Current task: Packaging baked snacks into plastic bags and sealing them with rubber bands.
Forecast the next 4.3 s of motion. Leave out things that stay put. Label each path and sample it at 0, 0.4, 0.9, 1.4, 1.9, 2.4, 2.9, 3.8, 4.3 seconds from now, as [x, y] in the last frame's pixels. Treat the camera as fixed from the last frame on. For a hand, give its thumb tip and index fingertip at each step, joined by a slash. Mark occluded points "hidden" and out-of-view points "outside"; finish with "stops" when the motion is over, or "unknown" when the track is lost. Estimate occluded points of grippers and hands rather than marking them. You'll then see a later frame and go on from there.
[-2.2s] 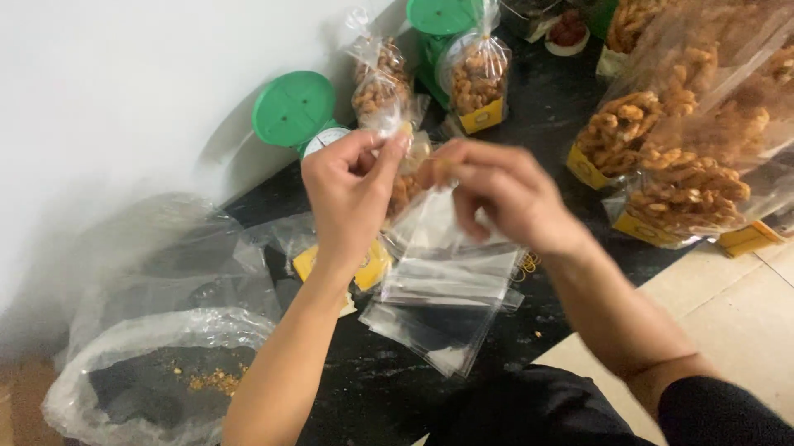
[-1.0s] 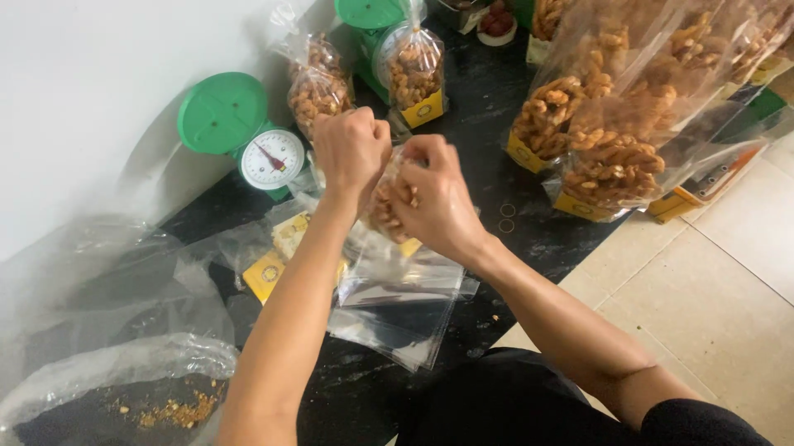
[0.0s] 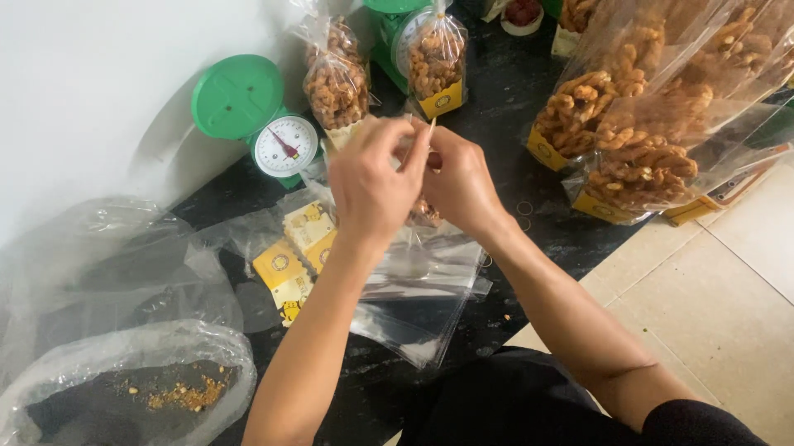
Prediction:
clear bag of twisted snacks: [424, 208] [413, 202] [421, 192] [530, 58] [500, 31] stops
clear bag of twisted snacks: [571, 118] [571, 118] [571, 118] [571, 118] [571, 118] [589, 116] [409, 157] [345, 214] [359, 208]
left hand: [425, 131]/[412, 137] [392, 142]/[393, 156] [379, 131]/[390, 140] [333, 200]/[350, 194] [357, 200]/[371, 196] [435, 185]/[444, 183] [416, 199]/[353, 114] [342, 190]/[253, 111] [350, 151]/[350, 141]
right hand: [413, 160]/[410, 130] [406, 163]/[397, 131] [425, 130]/[417, 113] outside outside [607, 51]/[631, 46] unknown

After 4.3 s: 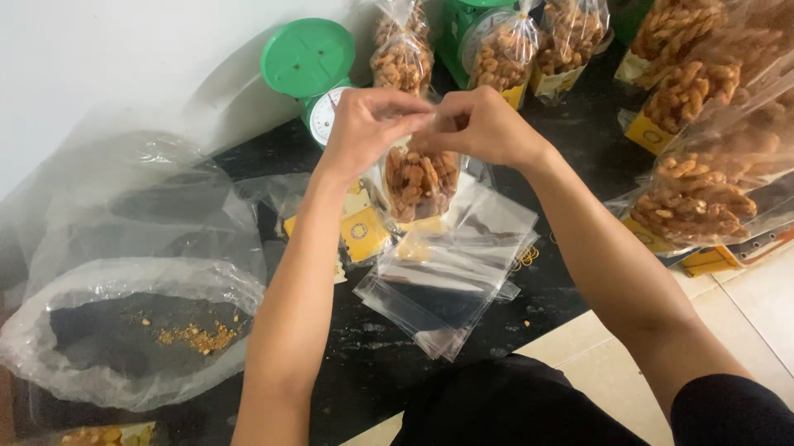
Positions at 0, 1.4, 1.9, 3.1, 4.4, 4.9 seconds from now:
clear bag of twisted snacks: [419, 180] [450, 185] [460, 181] [464, 202] [524, 258] [515, 111]
yellow rubber band: [567, 221] [567, 221] [561, 218] [512, 136] [526, 103] hidden
left hand: [426, 121]/[428, 112] [432, 145]/[433, 137] [439, 139]/[437, 142] [461, 146]/[458, 148] [507, 110]/[490, 125] [484, 83]/[479, 99]
right hand: [425, 147]/[432, 129] [468, 143]/[463, 110] [561, 217]/[570, 218] [551, 139]/[549, 147] [510, 98]/[485, 106] [485, 124]/[468, 108]

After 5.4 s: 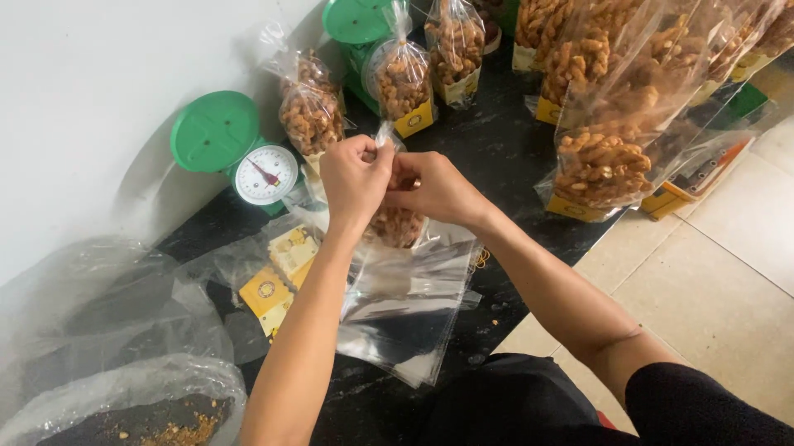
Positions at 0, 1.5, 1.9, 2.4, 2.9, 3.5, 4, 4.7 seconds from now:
clear bag of twisted snacks: [397, 223] hidden [446, 166] [458, 109] stops
clear bag of twisted snacks: [598, 170] [598, 170] [598, 170] [598, 170] [598, 170] [452, 228] [356, 250] [364, 246]
right hand: [385, 196]/[389, 188] [384, 177]/[373, 162] [454, 121]/[452, 80] [475, 59]/[485, 10] [728, 142]/[770, 104] [467, 178]/[473, 163] [349, 223]/[343, 203] [346, 216]/[349, 205]

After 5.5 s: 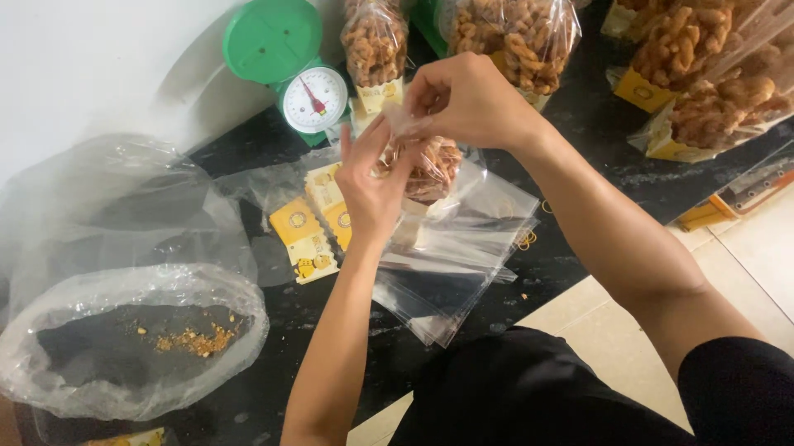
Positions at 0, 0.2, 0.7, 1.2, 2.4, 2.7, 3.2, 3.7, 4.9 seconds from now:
clear bag of twisted snacks: [424, 170] [432, 166] [440, 166] [454, 163] [474, 203] [479, 215] [480, 170] [611, 168] [498, 189]
yellow rubber band: [547, 207] [547, 207] [547, 207] [556, 174] [503, 156] [509, 171] [552, 105] [614, 86] hidden
left hand: [416, 149]/[393, 124] [414, 140]/[399, 125] [422, 138]/[420, 137] [428, 131]/[431, 124] [458, 180]/[453, 170] [456, 189]/[460, 176] [452, 135]/[441, 145] [523, 105]/[518, 102] [493, 143]/[463, 153]
right hand: [408, 129]/[415, 108] [412, 128]/[420, 105] [549, 173]/[553, 166] [550, 176]/[556, 172] [483, 168]/[470, 145] [492, 173]/[473, 143] [577, 107]/[579, 140] [446, 131]/[433, 157] [504, 100]/[486, 119]

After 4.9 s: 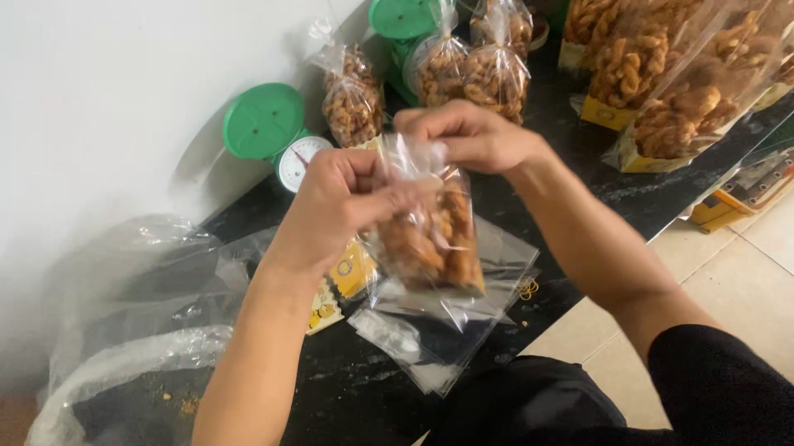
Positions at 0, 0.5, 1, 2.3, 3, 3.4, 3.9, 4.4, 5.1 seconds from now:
clear bag of twisted snacks: [431, 235] [412, 192] [429, 198] [462, 193] [461, 218] [454, 211] [429, 155] [397, 124] [397, 124]
clear bag of twisted snacks: [672, 124] [672, 124] [672, 124] [672, 124] [672, 124] [672, 124] [672, 124] [672, 124] [639, 127]
left hand: [421, 197]/[399, 209] [396, 130]/[395, 141] [424, 128]/[420, 149] [429, 130]/[426, 142] [453, 153]/[445, 166] [421, 160]/[422, 172] [360, 191]/[383, 185] [347, 211]/[364, 208] [456, 182]/[469, 185]
right hand: [430, 158]/[423, 174] [417, 154]/[413, 159] [431, 169]/[417, 154] [488, 141]/[474, 130] [449, 168]/[444, 125] [438, 180]/[432, 159] [420, 86]/[410, 69] [399, 74]/[404, 21] [683, 75]/[691, 73]

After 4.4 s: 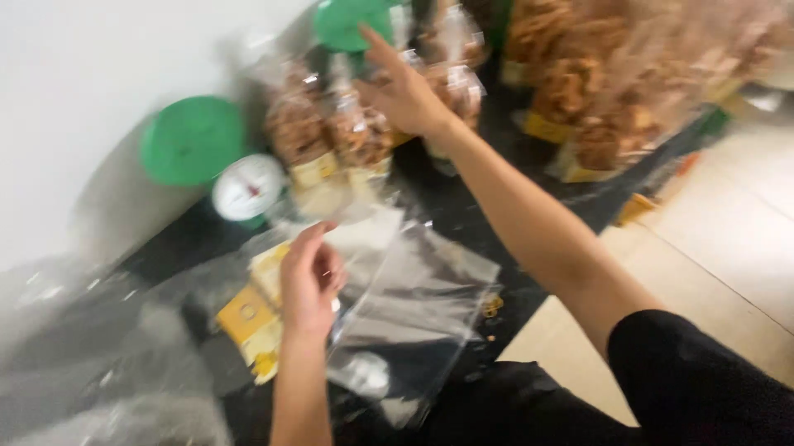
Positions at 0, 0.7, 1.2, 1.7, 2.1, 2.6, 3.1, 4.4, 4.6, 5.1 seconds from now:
clear bag of twisted snacks: [604, 142] [597, 142] [538, 208] [530, 204] [525, 201] [503, 205] [490, 202] [370, 216] [386, 211] [393, 210]
small bunch of yellow rubber bands: hidden hidden hidden hidden hidden hidden hidden [440, 249] [444, 243] [469, 230]
left hand: [317, 233]/[334, 229] [433, 198]/[444, 201] [531, 185]/[472, 103] [550, 166]/[546, 161] [506, 166]/[511, 157] [486, 173]/[485, 153] [494, 180]/[486, 160] [338, 186]/[333, 193] [353, 180]/[348, 188] [363, 179]/[360, 180]
right hand: [365, 84]/[369, 29] [633, 95]/[638, 92] [573, 153]/[565, 146] [542, 190]/[537, 169] [530, 174]/[531, 162] [504, 165]/[508, 149] [484, 168]/[479, 131] [440, 228]/[439, 222] [441, 251]/[439, 239] [439, 259]/[433, 250]

